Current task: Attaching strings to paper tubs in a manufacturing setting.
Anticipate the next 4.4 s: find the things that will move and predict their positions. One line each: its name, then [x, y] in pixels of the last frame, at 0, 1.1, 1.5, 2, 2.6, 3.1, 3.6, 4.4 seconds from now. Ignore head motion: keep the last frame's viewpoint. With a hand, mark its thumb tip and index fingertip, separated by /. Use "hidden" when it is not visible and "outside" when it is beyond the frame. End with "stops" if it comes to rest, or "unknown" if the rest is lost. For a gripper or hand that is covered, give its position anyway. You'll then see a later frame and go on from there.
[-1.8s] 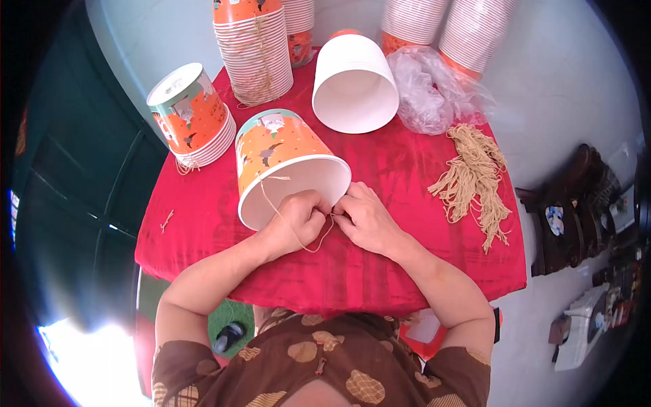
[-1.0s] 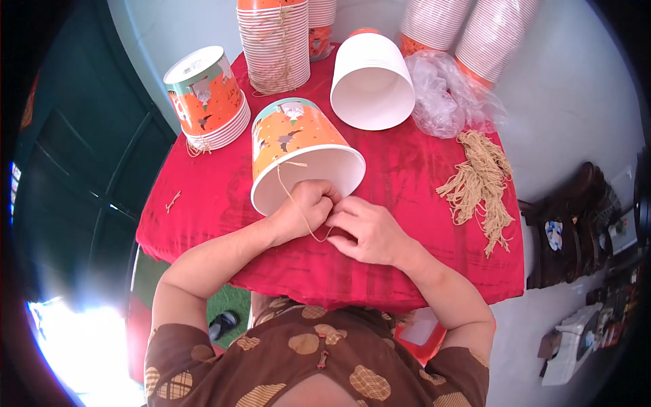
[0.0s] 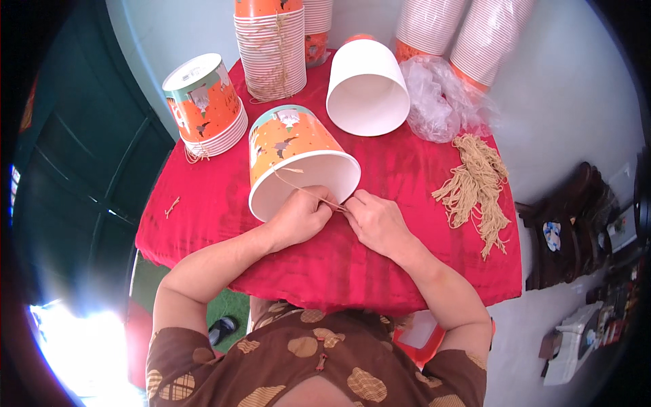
tan twine string: [320, 198] [326, 205] [324, 209] [325, 205] [339, 211] [338, 207] [339, 212] [338, 213]
left hand: [326, 207]/[333, 207] [334, 213]/[335, 210] [333, 217]/[336, 210] [337, 210]/[334, 207] [342, 197]/[339, 197] [342, 196]/[339, 197] [347, 205]/[346, 206] [345, 204]/[344, 206]
right hand: [348, 213]/[353, 209] [345, 220]/[347, 216] [347, 218]/[348, 214] [350, 213]/[350, 211] [364, 204]/[361, 198] [369, 194]/[366, 188] [352, 211]/[351, 190] [356, 209]/[360, 208]

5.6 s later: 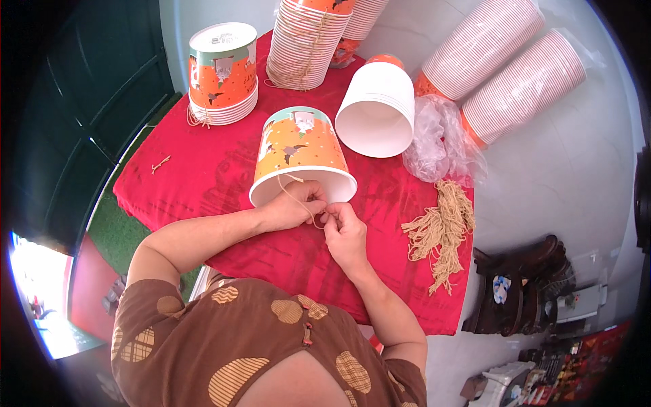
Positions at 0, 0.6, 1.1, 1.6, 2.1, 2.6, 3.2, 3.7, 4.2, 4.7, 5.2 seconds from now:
orange Halloween paper tub: [301, 158] [302, 157] [301, 157] [300, 156] [302, 156] [300, 156] [302, 157] [304, 160] [323, 191] stops
tan twine string: [311, 217] [313, 216] [313, 217] [311, 219] [312, 219] [311, 219] [312, 222] [308, 225] [308, 253] [299, 259] [299, 254]
left hand: [325, 205]/[321, 209] [326, 203]/[320, 208] [325, 199]/[321, 209] [309, 203]/[314, 200] [314, 210]/[312, 208] [315, 209]/[312, 206] [314, 208]/[314, 205] [314, 212]/[312, 209] [315, 240]/[318, 236] [314, 253]/[314, 247] [314, 249]/[313, 245]
right hand: [329, 215]/[328, 210] [324, 212]/[328, 212] [324, 211]/[329, 213] [324, 211]/[327, 214] [324, 211]/[330, 210] [325, 211]/[327, 209] [323, 213]/[325, 210] [323, 215]/[324, 214] [330, 251]/[333, 251] stops

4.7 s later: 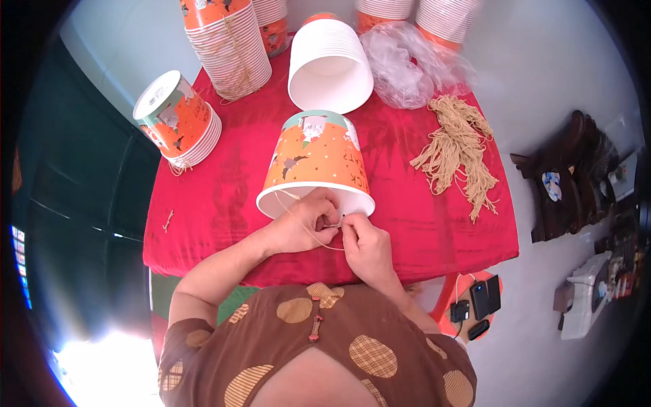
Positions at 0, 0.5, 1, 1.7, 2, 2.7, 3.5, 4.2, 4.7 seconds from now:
tan twine string: [321, 243] [319, 238] [324, 240] [326, 246] [327, 248] [324, 251] [333, 247] [335, 245] [318, 256]
left hand: [333, 231]/[330, 225] [332, 227]/[329, 224] [326, 219]/[322, 218] [326, 218]/[320, 217] [325, 218]/[321, 216] [327, 228]/[329, 214] [329, 223]/[326, 221] [330, 217]/[325, 215] [312, 245]/[324, 229]
right hand: [345, 224]/[348, 223] [343, 224]/[346, 223] [348, 235]/[353, 230] [352, 241]/[350, 234] [352, 242]/[350, 237] [350, 239]/[350, 233] [351, 237]/[348, 233] [351, 233]/[354, 229] [354, 214]/[362, 222]

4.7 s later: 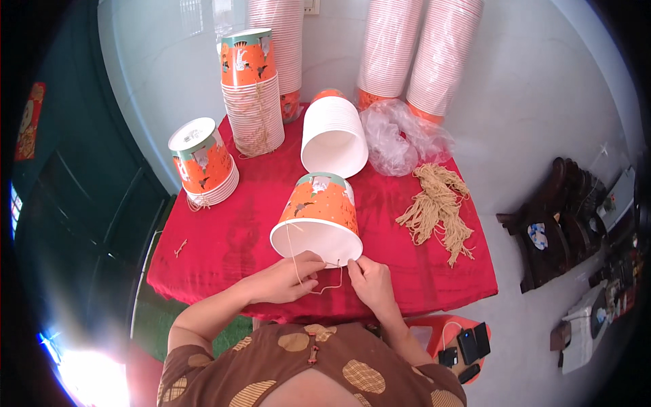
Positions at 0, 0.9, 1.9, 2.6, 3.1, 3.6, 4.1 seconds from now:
orange Halloween paper tub: [317, 220] [332, 204] [299, 179] [306, 186] [305, 187] [286, 178] [281, 176]
tan twine string: [318, 292] [339, 270] [343, 196] [348, 204] [347, 204] [312, 221] [311, 219]
left hand: [314, 282]/[325, 270] [282, 197]/[308, 197] [274, 187]/[285, 182] [282, 194]/[290, 188] [283, 196]/[290, 188] [279, 198]/[258, 187] [277, 193]/[250, 184]
right hand: [349, 261]/[355, 269] [383, 229]/[384, 238] [311, 225]/[308, 210] [300, 233]/[296, 229] [300, 232]/[302, 234] [304, 219]/[310, 226] [304, 222]/[306, 223]

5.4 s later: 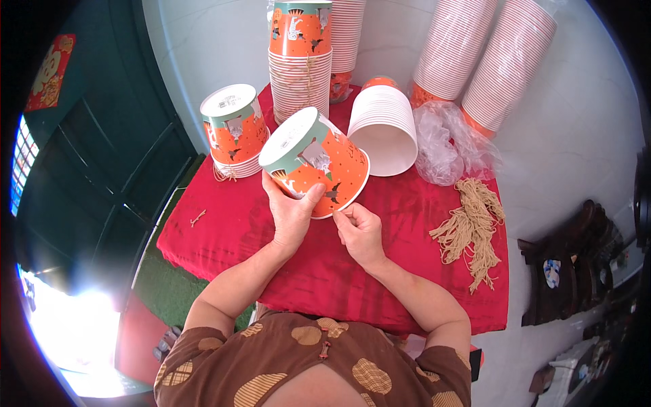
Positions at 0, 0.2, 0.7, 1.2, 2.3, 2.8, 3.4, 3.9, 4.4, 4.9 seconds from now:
orange Halloween paper tub: [316, 164] [317, 164] [321, 168] [326, 164] [337, 171] [337, 170] [331, 166] [326, 167] stops
tan twine string: [337, 212] [340, 210] [336, 221] [340, 215] [388, 189] [375, 198] [356, 211] [344, 214] [346, 215] [351, 206]
left hand: [321, 185]/[275, 162] [321, 185]/[275, 162] [324, 183]/[284, 162] [321, 189]/[288, 161] [295, 180]/[300, 159] [291, 189]/[297, 158] [294, 188]/[303, 163] [285, 179]/[299, 159] stops
right hand: [335, 213]/[336, 221] [338, 210]/[337, 216] [343, 212]/[341, 219] [343, 215]/[338, 216] [345, 221]/[346, 218] [361, 206]/[351, 207] [335, 222]/[332, 219] [377, 196]/[364, 186] [356, 205]/[344, 203] [356, 206]/[348, 209]

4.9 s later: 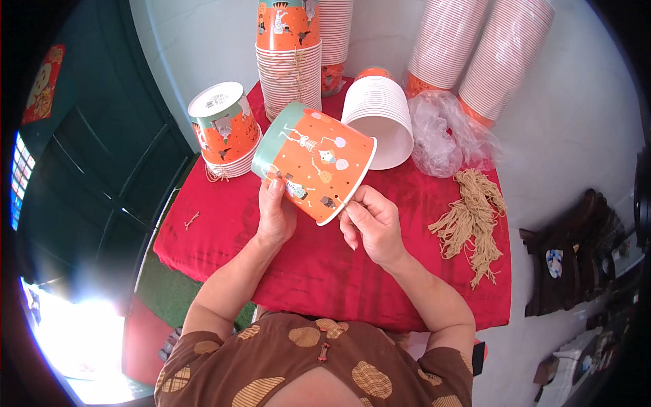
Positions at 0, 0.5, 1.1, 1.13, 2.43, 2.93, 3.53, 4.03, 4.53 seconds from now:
orange Halloween paper tub: [315, 163] [329, 173] [318, 164] [315, 162] [301, 152] [307, 158] [343, 158] [375, 195] [352, 223]
tan twine string: [344, 205] [350, 217] [354, 213] [354, 211] [345, 204] [331, 198] [392, 180] [349, 236] [327, 268]
left hand: [275, 180]/[290, 158] [277, 176]/[299, 161] [278, 184]/[289, 156] [276, 185]/[284, 156] [286, 183]/[256, 152] [269, 165]/[283, 154] [300, 182]/[324, 187] [337, 235]/[337, 235] [325, 285]/[327, 273]
right hand: [349, 204]/[341, 207] [342, 224]/[335, 213] [345, 218]/[354, 230] [346, 215]/[353, 228] [350, 199]/[355, 204] [350, 204]/[356, 193] [355, 212]/[364, 211] [373, 250]/[371, 244] [357, 273]/[356, 266]

